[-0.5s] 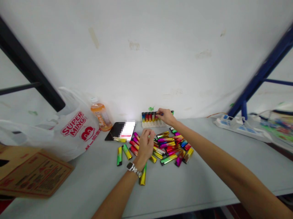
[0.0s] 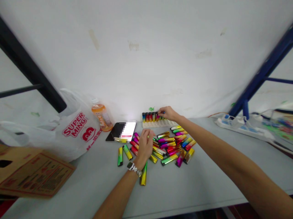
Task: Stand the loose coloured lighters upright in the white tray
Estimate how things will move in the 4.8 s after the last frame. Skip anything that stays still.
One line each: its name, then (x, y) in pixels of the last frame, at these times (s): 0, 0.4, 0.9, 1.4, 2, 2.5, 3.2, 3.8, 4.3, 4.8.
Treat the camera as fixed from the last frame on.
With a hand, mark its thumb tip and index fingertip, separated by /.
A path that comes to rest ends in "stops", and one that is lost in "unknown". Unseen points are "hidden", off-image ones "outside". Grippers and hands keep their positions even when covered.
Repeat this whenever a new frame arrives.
bronze-gold lighter: (163, 134) (163, 134) (165, 133) (159, 126) (151, 132) (152, 137) (153, 137) (153, 137) (154, 137) (160, 133)
left hand: (152, 131)/(155, 136) (151, 131)/(155, 136) (152, 131)/(155, 137) (153, 130)/(152, 129) (155, 131)/(155, 131) (157, 134)/(153, 144) (158, 134)/(153, 143) (157, 136)/(154, 143) (159, 134)/(156, 143) (153, 124)/(160, 138)
right hand: (159, 115)/(158, 115) (160, 118)/(156, 113) (166, 135)/(163, 134) (160, 131)/(161, 130) (160, 134)/(162, 138) (161, 136)/(163, 140) (161, 136)/(163, 141) (162, 136)/(162, 141) (160, 137)/(156, 134) (159, 137)/(158, 132)

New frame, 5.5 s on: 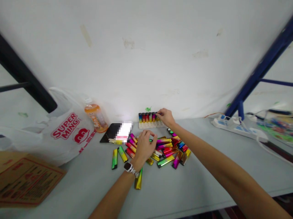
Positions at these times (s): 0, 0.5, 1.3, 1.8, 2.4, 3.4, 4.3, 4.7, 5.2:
magenta-gold lighter: (163, 141) (163, 141) (162, 142) (157, 130) (151, 135) (152, 140) (151, 139) (155, 141) (158, 139)
left hand: (156, 136)/(155, 138) (155, 136)/(155, 138) (153, 138)/(155, 138) (155, 131)/(155, 131) (156, 133)/(155, 134) (158, 136)/(153, 144) (156, 136)/(154, 143) (153, 135)/(155, 146) (148, 131)/(154, 138)
right hand: (157, 114)/(157, 115) (156, 115)/(155, 115) (162, 143)/(164, 140) (157, 132)/(158, 132) (162, 134)/(162, 137) (160, 137)/(160, 140) (159, 138)/(157, 140) (155, 142)/(152, 137) (157, 142)/(158, 138)

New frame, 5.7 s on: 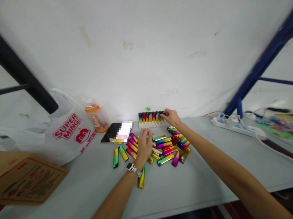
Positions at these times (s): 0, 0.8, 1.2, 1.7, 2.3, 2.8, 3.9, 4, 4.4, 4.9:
bronze-gold lighter: (174, 133) (174, 133) (175, 130) (176, 127) (165, 128) (157, 128) (154, 133) stops
left hand: (151, 132)/(154, 135) (152, 132)/(154, 136) (152, 131)/(155, 135) (160, 127)/(161, 131) (155, 126)/(157, 129) (157, 127)/(157, 124) (152, 128)/(155, 134) (152, 128)/(155, 134) (151, 123)/(157, 132) (151, 125)/(155, 139)
right hand: (161, 115)/(164, 116) (160, 115)/(161, 114) (162, 117)/(161, 111) (176, 127)/(172, 126) (168, 130)/(165, 128) (156, 131)/(154, 128) (159, 131)/(162, 140) (159, 131)/(162, 139) (159, 130)/(163, 139) (159, 131)/(165, 139)

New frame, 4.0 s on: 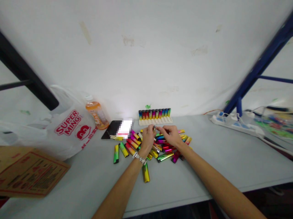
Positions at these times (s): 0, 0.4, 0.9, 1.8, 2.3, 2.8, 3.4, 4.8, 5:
bronze-gold lighter: (154, 129) (153, 128) (153, 129) (157, 130) (166, 117) (165, 113) stops
green-gold lighter: (172, 126) (172, 126) (172, 126) (172, 126) (172, 126) (172, 126) (172, 126) (160, 125) (157, 128)
left hand: (152, 125)/(154, 131) (151, 120)/(157, 129) (151, 122)/(154, 136) (151, 122)/(155, 135) (155, 124)/(158, 127) (156, 125)/(160, 131) (157, 125)/(161, 133) (155, 122)/(160, 127) (153, 122)/(158, 133)
right hand: (159, 128)/(162, 136) (159, 127)/(163, 136) (159, 128)/(164, 136) (156, 130)/(155, 129) (167, 115)/(166, 113) (164, 113)/(162, 111) (164, 113)/(163, 110) (157, 129)/(155, 128) (157, 131)/(156, 127)

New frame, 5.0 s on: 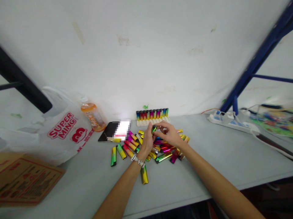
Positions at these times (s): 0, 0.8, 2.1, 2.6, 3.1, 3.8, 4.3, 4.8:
green-gold lighter: (154, 130) (154, 131) (155, 131) (163, 125) (166, 113) stops
left hand: (151, 122)/(156, 134) (152, 124)/(154, 136) (153, 124)/(154, 136) (155, 125)/(159, 125) (156, 126)/(160, 129) (156, 126)/(161, 130) (162, 127)/(165, 131) (162, 128)/(164, 131)
right hand: (155, 132)/(154, 128) (157, 133)/(158, 136) (158, 133)/(156, 132) (167, 122)/(167, 120) (167, 114)/(165, 112) (166, 117)/(164, 108) (177, 129)/(173, 128) (174, 132)/(171, 130)

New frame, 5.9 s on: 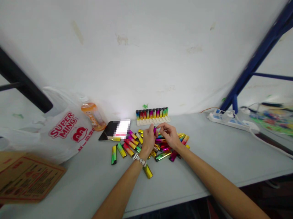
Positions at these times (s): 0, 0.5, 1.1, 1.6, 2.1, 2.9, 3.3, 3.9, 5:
magenta-gold lighter: (155, 130) (155, 131) (154, 131) (156, 131) (158, 129) (169, 112) (169, 112) (168, 112) (166, 113)
green-gold lighter: hidden hidden hidden hidden hidden (165, 135) (165, 135) (165, 135) (151, 127)
left hand: (153, 123)/(157, 136) (153, 124)/(155, 135) (151, 123)/(155, 136) (154, 124)/(155, 135) (154, 124)/(160, 131) (160, 126)/(164, 131) (159, 126)/(163, 132) (157, 126)/(161, 131) (146, 127)/(145, 126)
right hand: (160, 131)/(157, 129) (161, 134)/(157, 129) (160, 135)/(156, 130) (158, 134)/(157, 129) (158, 129)/(158, 127) (169, 111)/(167, 109) (169, 111)/(166, 110) (168, 113)/(167, 108) (152, 130)/(151, 128)

